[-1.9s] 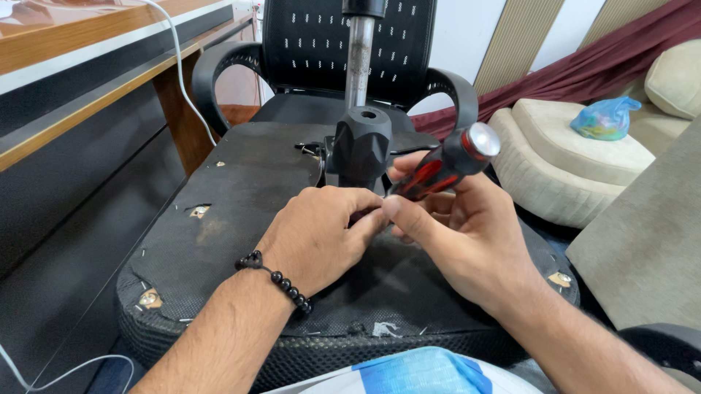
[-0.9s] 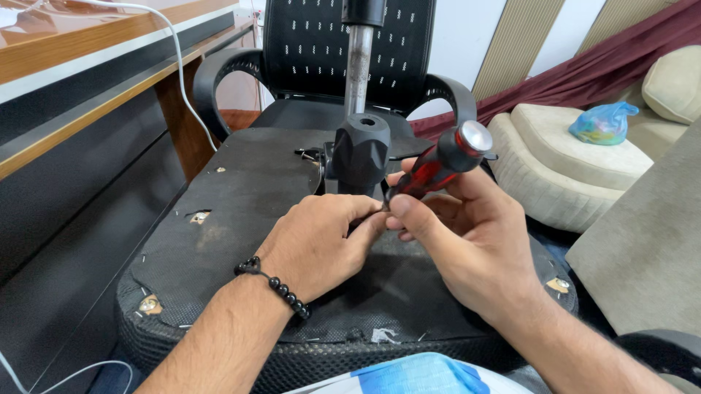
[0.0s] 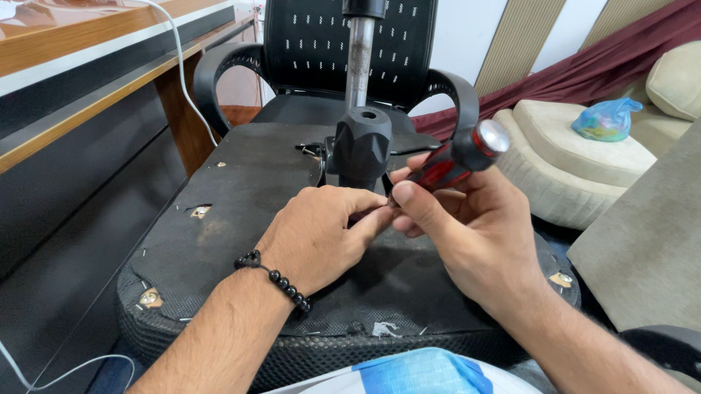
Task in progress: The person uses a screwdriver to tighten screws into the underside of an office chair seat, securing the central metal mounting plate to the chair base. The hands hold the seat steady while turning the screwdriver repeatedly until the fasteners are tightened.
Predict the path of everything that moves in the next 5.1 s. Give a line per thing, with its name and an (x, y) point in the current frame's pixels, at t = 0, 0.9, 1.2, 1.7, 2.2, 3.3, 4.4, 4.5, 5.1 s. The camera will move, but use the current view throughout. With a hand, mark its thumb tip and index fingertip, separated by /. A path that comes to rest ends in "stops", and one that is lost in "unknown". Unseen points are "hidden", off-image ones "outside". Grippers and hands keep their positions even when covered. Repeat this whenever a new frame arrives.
red and black screwdriver: (442, 170) (440, 166) (441, 166) (434, 154) (430, 155) (440, 163) (429, 163) (437, 175) (436, 158)
left hand: (386, 212)/(389, 214) (380, 214)/(383, 225) (386, 209)/(392, 206) (379, 210)/(378, 223) (378, 211)/(375, 229) (383, 210)/(389, 211) (390, 213)/(382, 222) stops
right hand: (410, 196)/(413, 171) (407, 197)/(414, 171) (411, 195)/(412, 159) (415, 192)/(410, 161) (406, 192)/(407, 169) (405, 193)/(414, 172) (403, 200)/(411, 167) (398, 203)/(409, 176) (414, 194)/(412, 156)

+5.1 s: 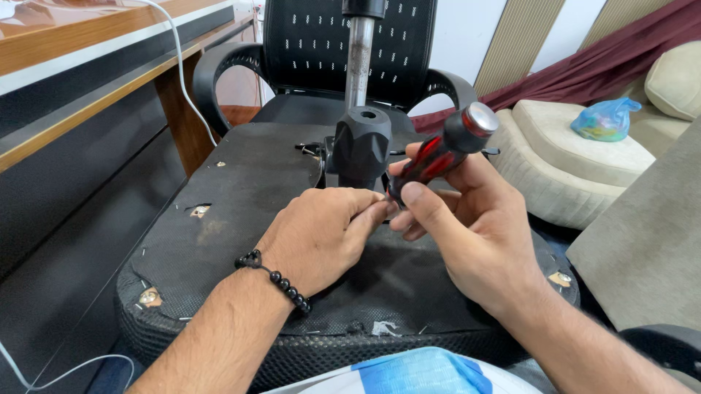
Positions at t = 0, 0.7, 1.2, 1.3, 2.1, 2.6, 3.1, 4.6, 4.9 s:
red and black screwdriver: (436, 158) (451, 180) (450, 173) (450, 173) (446, 154) (450, 181) (442, 168) (437, 182) (432, 177)
left hand: (380, 212)/(380, 226) (392, 222)/(386, 226) (384, 217)/(386, 216) (383, 215)/(385, 217) (380, 212)/(380, 221) (378, 210)/(382, 207) (387, 212)/(378, 214) (380, 218)/(361, 218) (378, 216)/(367, 219)
right hand: (414, 194)/(412, 156) (399, 193)/(412, 188) (400, 192)/(411, 190) (404, 192)/(412, 181) (420, 181)/(421, 155) (424, 186)/(425, 162) (424, 186)/(426, 151) (417, 196)/(413, 156) (415, 198)/(411, 156)

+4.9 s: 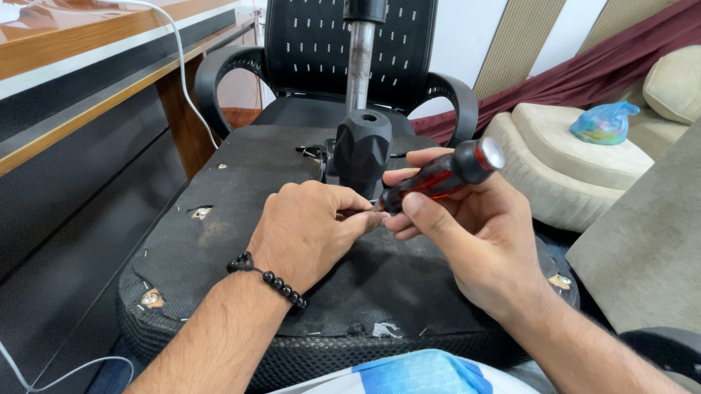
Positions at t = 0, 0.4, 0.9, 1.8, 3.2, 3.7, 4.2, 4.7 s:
right hand: (417, 201)/(413, 159) (414, 197)/(418, 164) (417, 200)/(415, 157) (408, 197)/(414, 170) (411, 191)/(417, 175) (414, 197)/(416, 157) (409, 205)/(413, 164) (413, 204)/(411, 158)

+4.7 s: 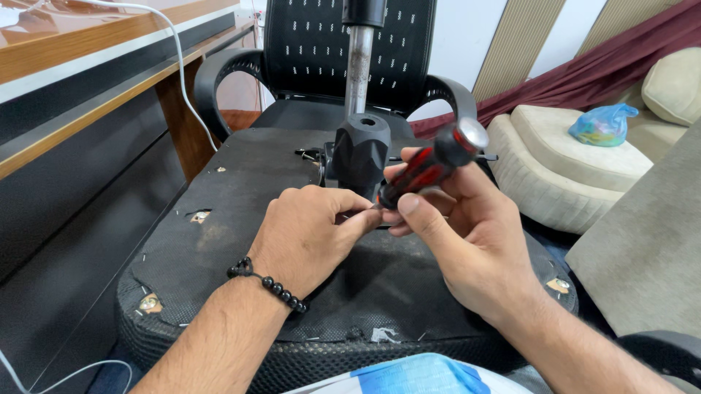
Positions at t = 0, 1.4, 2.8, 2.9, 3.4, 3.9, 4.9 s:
red and black screwdriver: (424, 172) (436, 176) (429, 170) (431, 166) (438, 179) (428, 168) (429, 170)
left hand: (376, 216)/(372, 219) (380, 219)/(379, 233) (377, 215)/(370, 232) (377, 215)/(372, 229) (377, 217)/(378, 220) (376, 219)/(378, 216) (370, 215)/(371, 226)
right hand: (411, 205)/(409, 159) (398, 197)/(411, 189) (419, 200)/(412, 154) (413, 196)/(410, 161) (418, 195)/(416, 161) (405, 199)/(411, 169) (413, 204)/(408, 157)

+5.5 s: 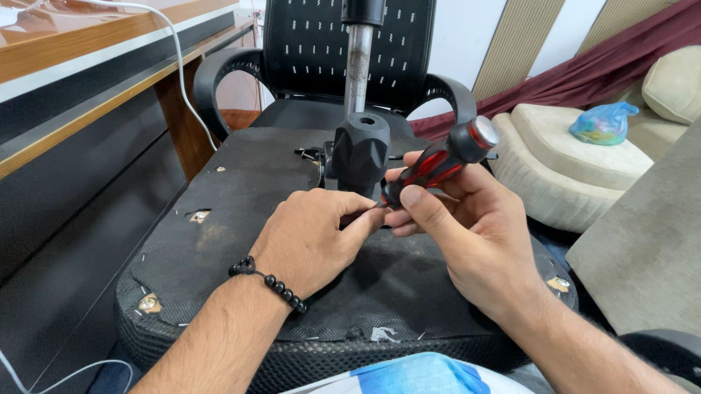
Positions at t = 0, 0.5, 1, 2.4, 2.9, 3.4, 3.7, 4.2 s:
red and black screwdriver: (433, 166) (442, 180) (430, 166) (430, 174) (433, 175) (443, 177) (439, 177) (432, 158)
left hand: (380, 215)/(377, 218) (376, 215)/(378, 221) (375, 209)/(370, 239) (385, 216)/(375, 234) (382, 217)/(385, 215) (384, 221)/(383, 218) (375, 217)/(374, 220) (376, 213)/(373, 217)
right hand: (416, 196)/(410, 162) (422, 195)/(419, 159) (417, 195)/(405, 160) (404, 207)/(406, 175) (399, 202)/(411, 171) (400, 199)/(404, 193) (411, 207)/(405, 165) (413, 191)/(404, 164)

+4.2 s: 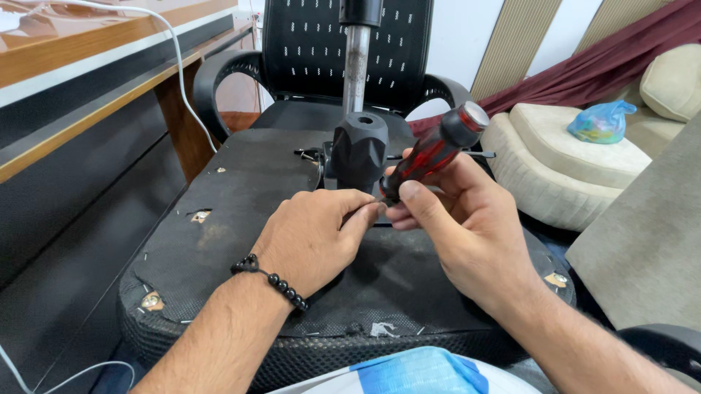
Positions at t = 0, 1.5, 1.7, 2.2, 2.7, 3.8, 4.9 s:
red and black screwdriver: (429, 156) (427, 161) (439, 170) (427, 173) (410, 144) (403, 133) (427, 143)
left hand: (373, 210)/(371, 215) (378, 211)/(377, 222) (382, 215)/(378, 199) (377, 215)/(373, 218) (373, 207)/(370, 212) stops
right hand: (410, 189)/(402, 162) (409, 189)/(410, 161) (404, 193)/(417, 178) (380, 198)/(384, 185) (372, 181)/(389, 179) (366, 174)/(388, 165) (388, 163)/(391, 154)

